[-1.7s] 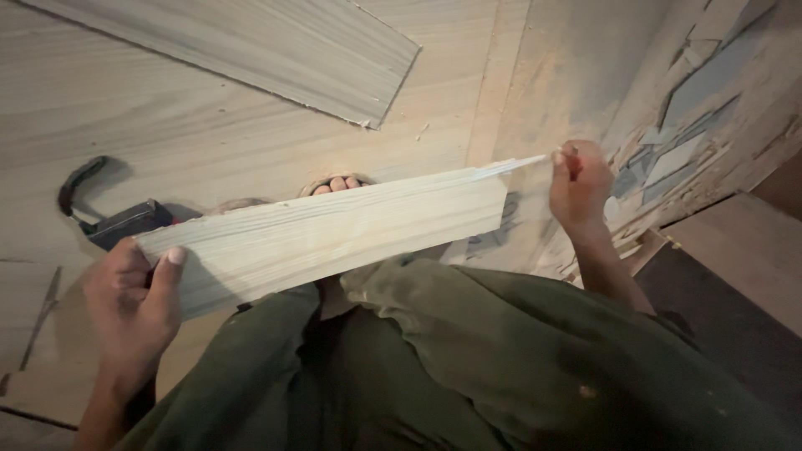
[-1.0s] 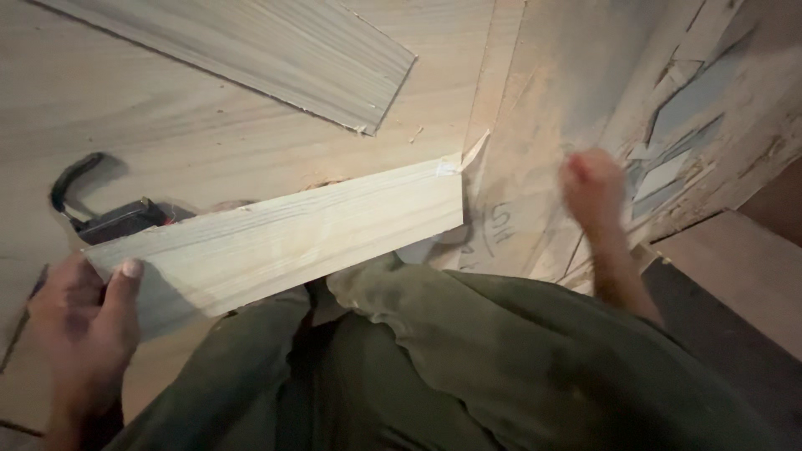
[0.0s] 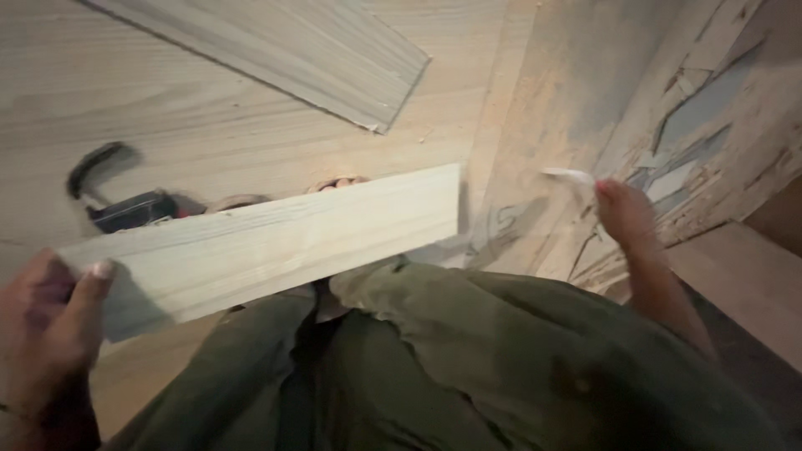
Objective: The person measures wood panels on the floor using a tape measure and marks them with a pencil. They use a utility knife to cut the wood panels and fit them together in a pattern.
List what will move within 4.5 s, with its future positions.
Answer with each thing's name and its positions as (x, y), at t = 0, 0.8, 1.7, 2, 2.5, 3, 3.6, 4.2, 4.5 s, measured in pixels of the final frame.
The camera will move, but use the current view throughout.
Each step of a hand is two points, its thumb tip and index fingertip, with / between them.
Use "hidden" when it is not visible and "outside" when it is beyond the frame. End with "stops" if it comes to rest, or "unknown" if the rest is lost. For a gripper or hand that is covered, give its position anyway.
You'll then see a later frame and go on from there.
pale wood-grain laminate panel: (269, 246) (265, 229) (285, 246) (290, 244) (260, 239) (276, 198) (260, 233) stops
red utility knife: (601, 188) (580, 121) (298, 210) (296, 204) (312, 190) (237, 153) (129, 210) (125, 212) (136, 210)
curled strip of masking tape: (570, 175) (559, 121) (531, 125) stops
left hand: (114, 263)/(103, 282) (90, 247)/(102, 226) (197, 244)/(197, 223) (210, 234)/(216, 212) (106, 226)/(101, 220) (146, 232)/(144, 215) (134, 231)/(141, 217) (135, 232)/(143, 224) (130, 232)/(136, 221)
right hand: (589, 186)/(592, 190) (573, 133)/(578, 137) (319, 213)/(282, 212) (315, 211)/(285, 211) (321, 196)/(292, 196) (256, 167)/(243, 148) (153, 212)/(171, 202) (153, 214)/(163, 204) (171, 212)/(177, 201)

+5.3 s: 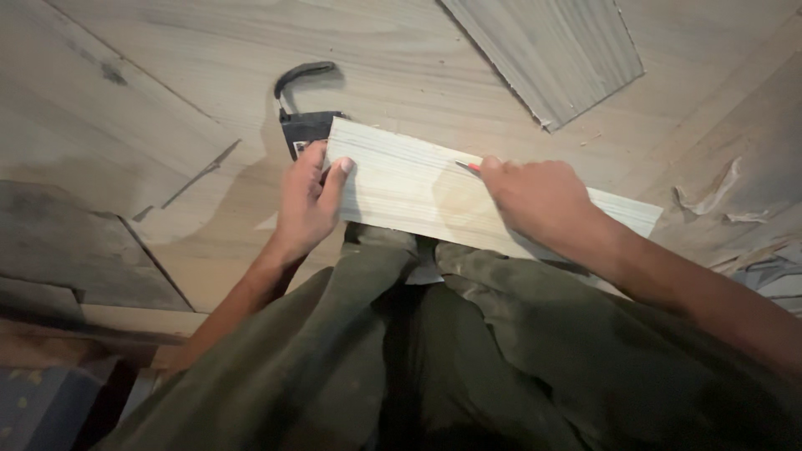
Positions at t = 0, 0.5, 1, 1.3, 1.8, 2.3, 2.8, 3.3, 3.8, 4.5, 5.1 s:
pale wood-grain laminate panel: (476, 198) (465, 196) (456, 199) (466, 199) (468, 197) (472, 199) (478, 197) (486, 199) (484, 200) (487, 209) (489, 209)
red utility knife: (474, 168) (503, 164) (454, 160) (455, 164) (455, 161) (448, 166) (448, 156) (449, 155) (471, 138) (481, 132) (480, 136)
thin sliver of masking tape: hidden hidden hidden hidden hidden hidden (396, 148) (442, 206) hidden hidden hidden
left hand: (344, 159)/(346, 150) (344, 161)/(351, 152) (345, 137)/(345, 122) (340, 143)/(341, 131) (335, 140)/(336, 109) (326, 147)/(332, 134) (345, 144)/(340, 143) (406, 245)/(412, 244) (99, 126)/(97, 120) (427, 187)/(440, 172) (427, 188)/(442, 161)
right hand: (500, 183)/(507, 179) (499, 182)/(507, 166) (451, 175)/(449, 156) (458, 177)/(444, 159) (461, 176)/(448, 159) (461, 177)/(448, 155) (459, 169)/(447, 156) (456, 170)/(455, 158) (462, 171)/(457, 151) (470, 172)/(456, 150) (472, 176)/(456, 157)

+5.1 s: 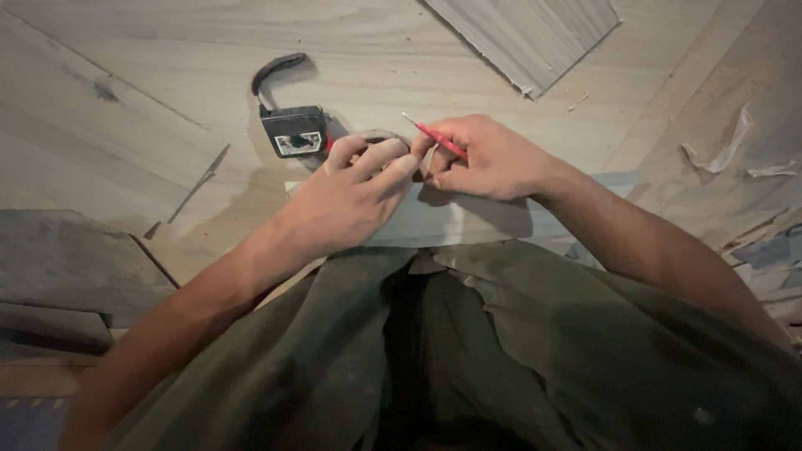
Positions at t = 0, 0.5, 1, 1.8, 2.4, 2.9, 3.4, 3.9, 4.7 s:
pale wood-grain laminate panel: (457, 215) (456, 210) (455, 206) (445, 199) (451, 205) (455, 196) (438, 179) (421, 130) (382, 22)
red utility knife: (441, 140) (435, 144) (440, 143) (441, 137) (446, 137) (464, 136) (495, 119) (582, 104) (610, 128)
crumpled strip of masking tape: (407, 183) (354, 184) (236, 166) outside stops
left hand: (391, 199)/(403, 171) (343, 194)/(348, 188) unknown
right hand: (436, 183)/(420, 164) (428, 178)/(420, 162) (430, 176)/(424, 158) (428, 172)/(424, 161) (430, 171)/(431, 158) (441, 163)/(435, 154) (460, 139)/(455, 128) (538, 136)/(565, 127) (582, 121)/(591, 121)

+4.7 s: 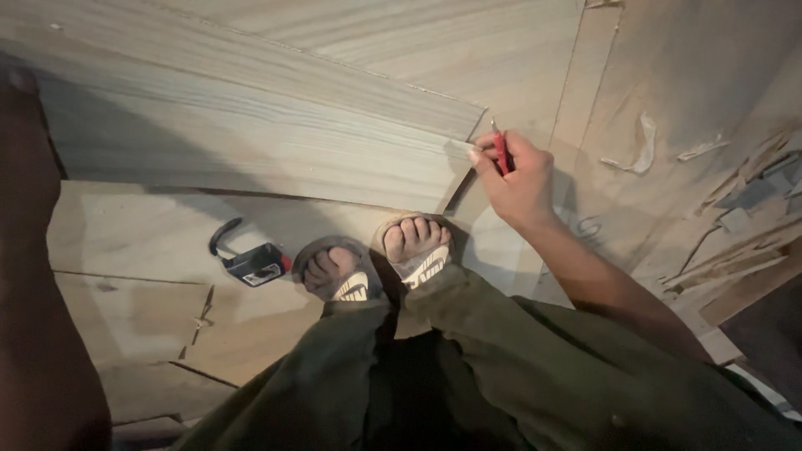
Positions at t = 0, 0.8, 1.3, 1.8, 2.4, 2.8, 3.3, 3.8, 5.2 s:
pale wood-grain laminate panel: (269, 140) (278, 139) (266, 128) (258, 119) (255, 127) (271, 137) (267, 145) (269, 142) (176, 144)
red utility knife: (501, 150) (490, 152) (485, 138) (491, 121) (494, 123) (488, 121) (481, 120) (499, 97) (14, 4)
left hand: (22, 83)/(39, 71) (19, 76)/(45, 53) (2, 97)/outside (23, 61)/outside (28, 69)/outside (195, 129)/(45, 74) (231, 135)/(45, 74) (224, 140)/(46, 81) (178, 123)/outside
right hand: (474, 153)/(484, 150) (469, 152)/(484, 142) (463, 141)/(483, 137) (454, 136)/(475, 133) (456, 137)/(476, 136) (451, 140)/(473, 139) (447, 144)/(473, 142) (461, 122)/(482, 117) (55, 30)/(75, 14)

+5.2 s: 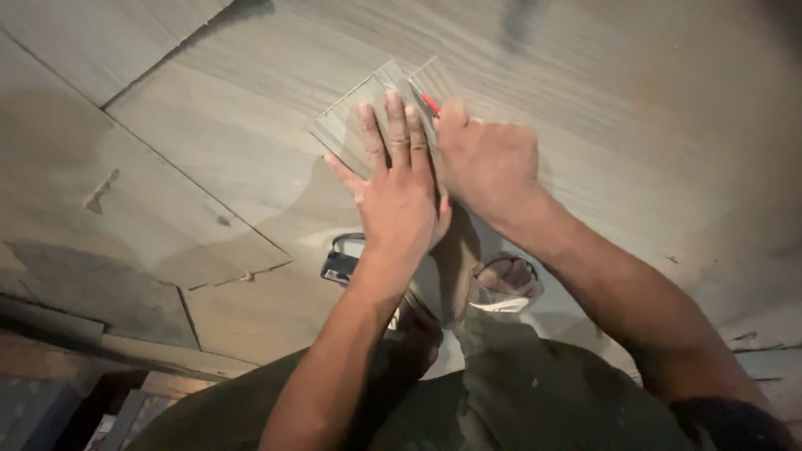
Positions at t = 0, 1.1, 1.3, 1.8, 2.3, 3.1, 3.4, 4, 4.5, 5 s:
red utility knife: (430, 105) (508, 219) (529, 243) (543, 264) (551, 273) (563, 267) (565, 266) (605, 290) (554, 296) hidden
left hand: (443, 197)/(408, 107) (464, 187)/(399, 105) (464, 189)/(396, 108) (461, 196)/(394, 105) (454, 197)/(386, 108) (445, 188)/(397, 123) (443, 191)/(402, 125) (574, 268)/(544, 223) (533, 307)/(531, 293) (543, 320)/(534, 291)
right hand: (437, 127)/(458, 132) (517, 250)/(531, 242) (535, 265)/(547, 259) (553, 282)/(560, 279) (556, 289)/(567, 291) (563, 276)/(571, 275) (568, 280)/(576, 278) (586, 299)/(592, 275) (578, 320)/(576, 319) (560, 316)/(566, 319)

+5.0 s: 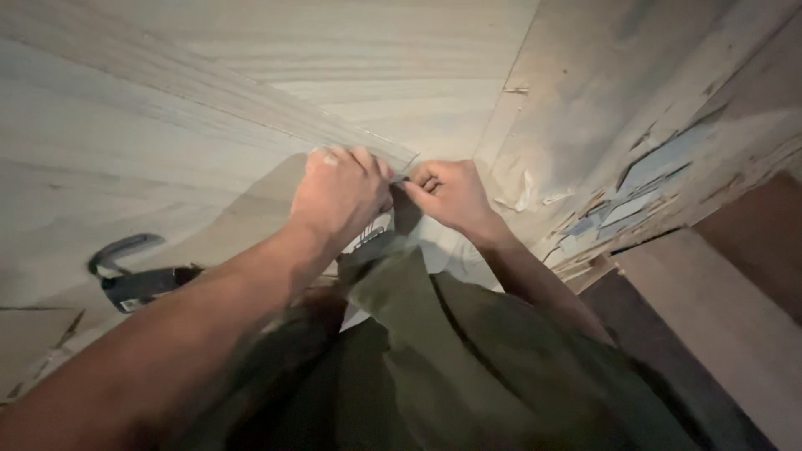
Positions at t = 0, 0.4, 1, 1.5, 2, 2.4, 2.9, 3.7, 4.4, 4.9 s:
red utility knife: hidden hidden hidden (184, 213) (158, 180) (155, 171) (145, 169) (176, 164) outside outside
narrow wood-grain laminate strip: (219, 88) (219, 88) (219, 88) (219, 88) (219, 88) (181, 70) (175, 68) outside outside outside
left hand: (386, 200)/(364, 174) (375, 192)/(361, 176) (326, 185)/(322, 170) (178, 211)/(174, 164) (181, 193)/(187, 129) (177, 189)/(181, 122) (179, 185)/(180, 116) (174, 184)/(159, 112) (37, 163)/outside (50, 176)/outside
right hand: (408, 185)/(417, 185) (406, 183)/(417, 185) (400, 182)/(414, 183) (361, 160)/(359, 112) (250, 147)/(249, 87) (196, 122)/(202, 80) (196, 118)/(195, 103) outside (20, 106)/(11, 75) outside

